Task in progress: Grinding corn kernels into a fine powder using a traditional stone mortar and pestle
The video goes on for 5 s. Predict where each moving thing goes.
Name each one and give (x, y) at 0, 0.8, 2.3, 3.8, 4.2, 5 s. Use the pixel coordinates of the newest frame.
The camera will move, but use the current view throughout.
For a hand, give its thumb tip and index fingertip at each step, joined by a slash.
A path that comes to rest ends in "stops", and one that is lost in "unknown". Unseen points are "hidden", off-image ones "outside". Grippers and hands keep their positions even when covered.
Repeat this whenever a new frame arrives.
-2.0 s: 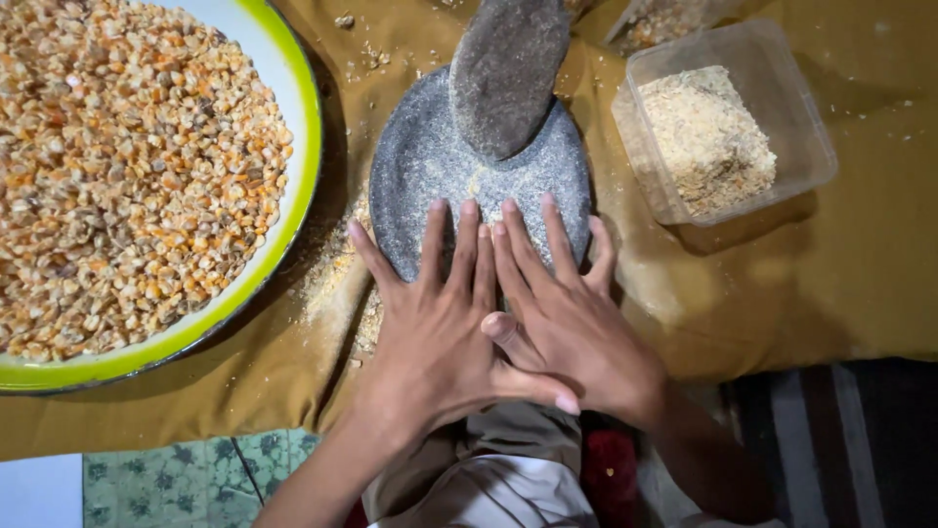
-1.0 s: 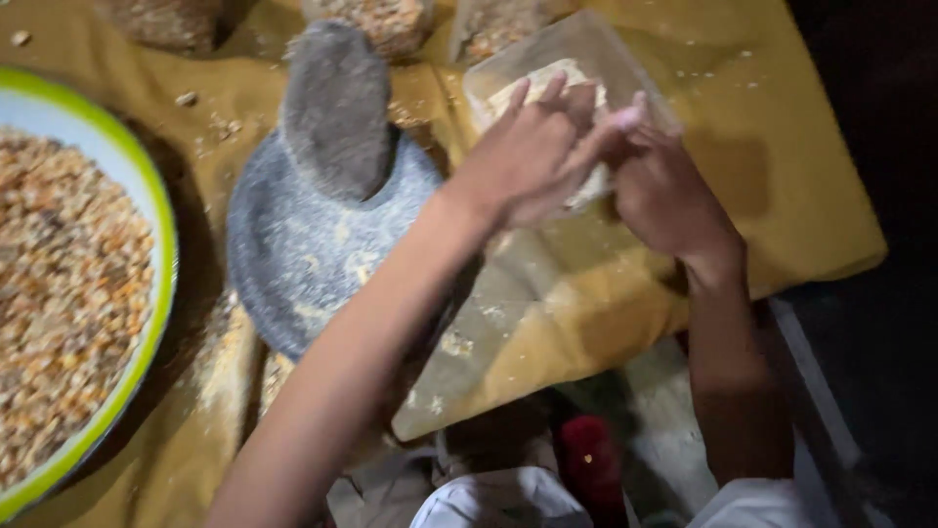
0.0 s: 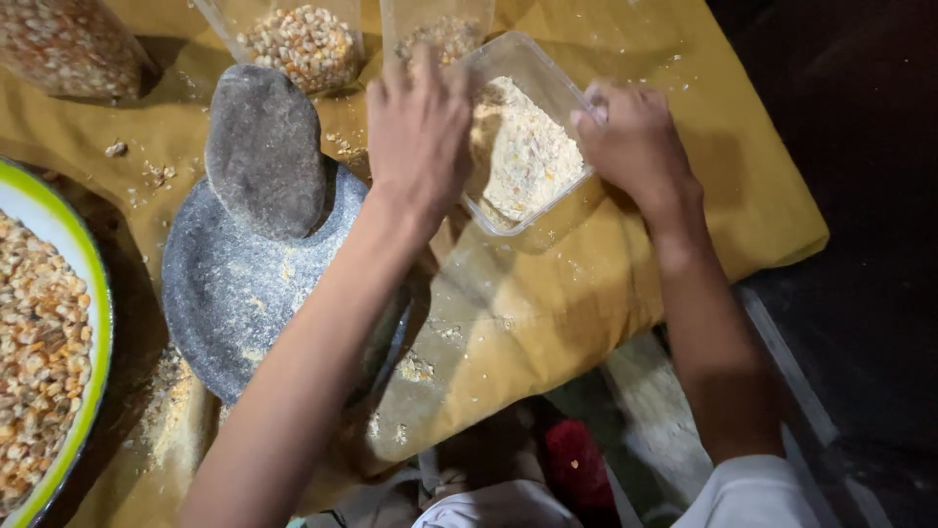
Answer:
left hand: (430, 135)/(457, 66) (303, 353)/(308, 286) (340, 453)/(287, 354) (538, 169)/(515, 164) (531, 170)/(489, 174) (322, 440)/(302, 326)
right hand: (583, 116)/(594, 121) (440, 302)/(401, 274) (363, 403)/(329, 320) (549, 170)/(572, 195) (537, 159)/(587, 184) (390, 417)/(317, 349)

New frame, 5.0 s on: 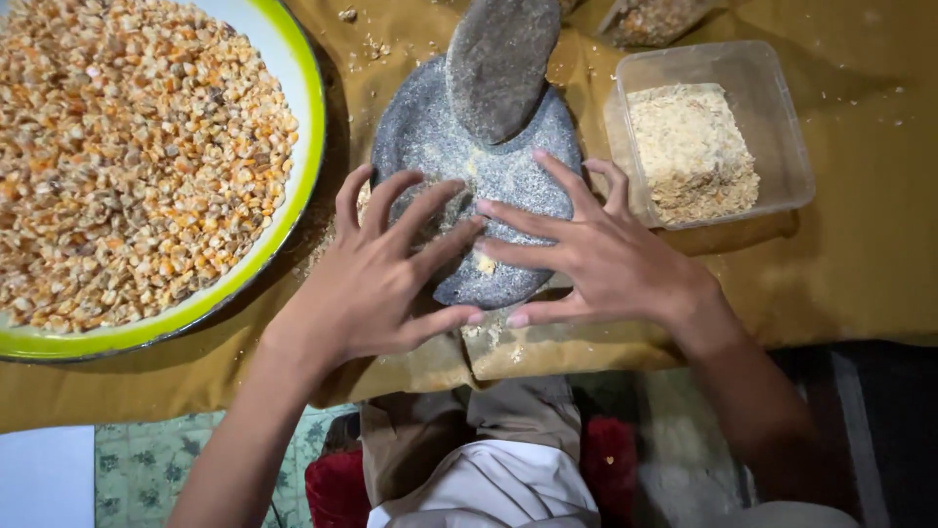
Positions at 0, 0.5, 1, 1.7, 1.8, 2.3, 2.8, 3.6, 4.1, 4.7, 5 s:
left hand: (480, 317)/(483, 214) (528, 367)/(469, 261) (574, 374)/(495, 232) (784, 151)/(761, 111) (737, 129)/(716, 123) (649, 143)/(619, 150) (496, 347)/(476, 216) (504, 343)/(475, 223) (554, 363)/(490, 240) (542, 326)/(506, 236) (745, 258)/(705, 166)
right hand: (520, 327)/(476, 243) (494, 338)/(494, 237) (464, 334)/(482, 247) (770, 160)/(753, 109) (777, 157)/(759, 133) (744, 155)/(730, 137) (517, 320)/(482, 245) (536, 312)/(509, 227) (495, 310)/(486, 245) (515, 305)/(498, 244) (710, 226)/(709, 151)

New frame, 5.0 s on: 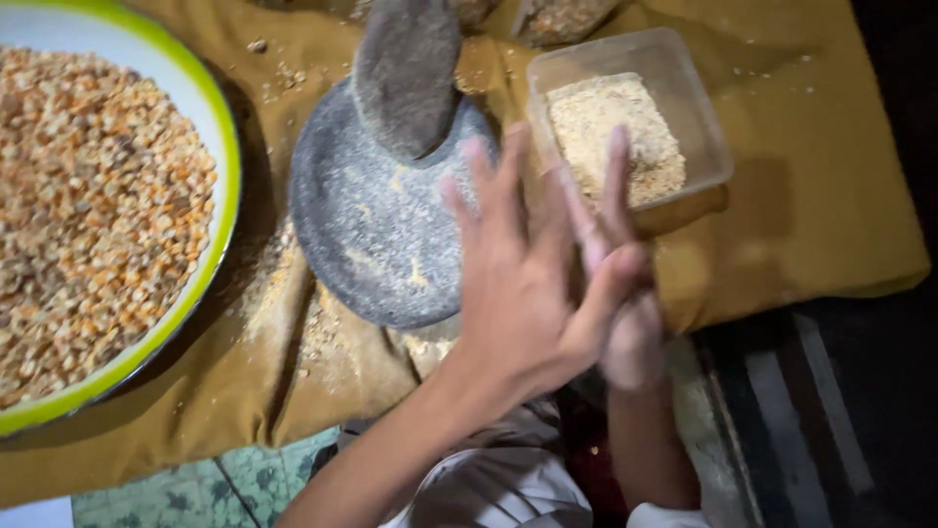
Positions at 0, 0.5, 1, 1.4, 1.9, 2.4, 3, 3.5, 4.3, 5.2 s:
left hand: (623, 251)/(594, 162) (652, 107)/(623, 127) (599, 104)/(608, 108) (603, 116)/(595, 107) (593, 176)/(570, 171) (620, 180)/(610, 141) (606, 138)/(571, 134) (609, 149)/(577, 147) (627, 176)/(576, 192) (539, 121)/(522, 83)
right hand: (613, 219)/(603, 145) (669, 116)/(661, 120) (662, 116)/(661, 135) (669, 118)/(665, 111) (646, 179)/(613, 156) (656, 175)/(614, 151) (660, 130)/(633, 103) (677, 149)/(628, 141) (682, 152)/(645, 143) (698, 119)/(703, 133)

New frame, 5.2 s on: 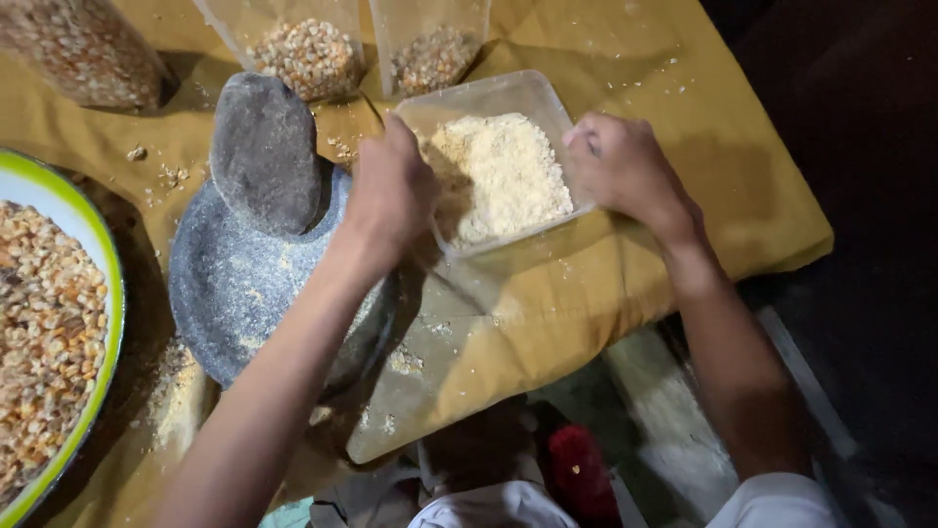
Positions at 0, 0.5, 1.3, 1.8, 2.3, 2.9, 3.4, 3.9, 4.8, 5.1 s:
clear plastic tub of ground corn: (495, 163) (502, 153) (506, 182) (519, 183) (517, 190) (527, 184) (528, 176) (525, 168) (541, 169) (541, 169)
left hand: (422, 168)/(398, 135) (423, 160)/(405, 132) (424, 173)/(432, 149) (427, 162)/(421, 136) (439, 175)/(424, 164) (471, 185)/(447, 182) (457, 169)/(432, 175) (454, 222)/(455, 218) (60, 405)/(55, 367) (38, 408)/(48, 382)
right hand: (573, 137)/(583, 148) (595, 158)/(602, 167) (593, 173)/(603, 188) (598, 169)/(603, 167) (608, 169)/(618, 171) (618, 160)/(619, 159) (608, 150)/(598, 150) (549, 151)/(577, 163) (82, 389)/(33, 380) (64, 384)/(41, 378)

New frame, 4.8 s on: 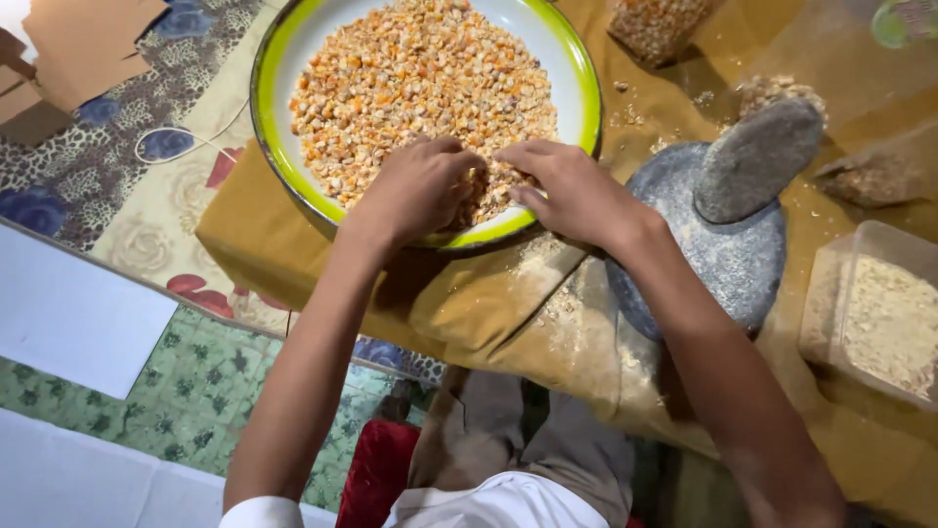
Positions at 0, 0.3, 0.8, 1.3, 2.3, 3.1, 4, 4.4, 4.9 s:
gray oval stone pestle: (758, 160) (758, 160) (758, 160) (758, 160) (758, 160) (758, 160) (778, 165) (809, 171) (786, 176)
left hand: (462, 192)/(480, 168) (445, 183)/(463, 173) (456, 171)/(468, 152) (462, 175)/(463, 164) (608, 200)/(634, 210) (698, 202)/(707, 200) (733, 179)/(739, 138) (684, 145)/(705, 120) (689, 148)/(701, 126)
right hand: (521, 197)/(503, 169) (499, 184)/(489, 170) (507, 169)/(493, 152) (506, 182)/(494, 158) (673, 192)/(669, 182) (727, 235)/(716, 213) (777, 157)/(813, 99) (814, 139)/(829, 121) (774, 151)/(787, 132)

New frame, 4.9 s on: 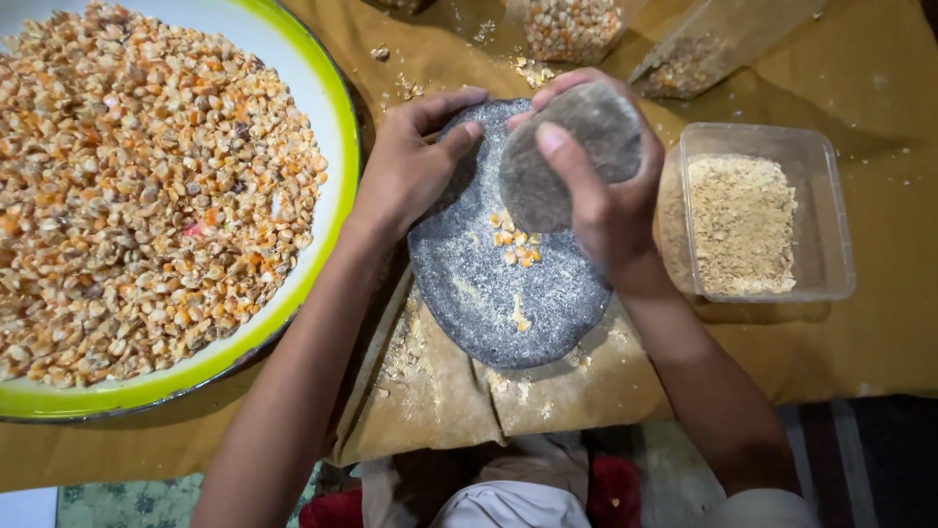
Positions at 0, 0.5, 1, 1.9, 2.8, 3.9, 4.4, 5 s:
gray oval stone pestle: (572, 155) (580, 156) (563, 177) (619, 150) (564, 190) (595, 148) (535, 187) (558, 164)
left hand: (482, 125)/(488, 91) (485, 127)/(481, 93) (485, 129)/(481, 93) (486, 127)/(482, 93) (484, 126)/(482, 93) (478, 142)/(489, 95) (462, 157)/(490, 107) (465, 159)/(492, 111)
right hand: (546, 131)/(552, 100) (552, 138)/(556, 107) (532, 163)/(541, 122) (614, 115)/(626, 80) (537, 167)/(553, 119) (569, 135)/(576, 92) (506, 198)/(512, 152) (534, 145)/(539, 106)

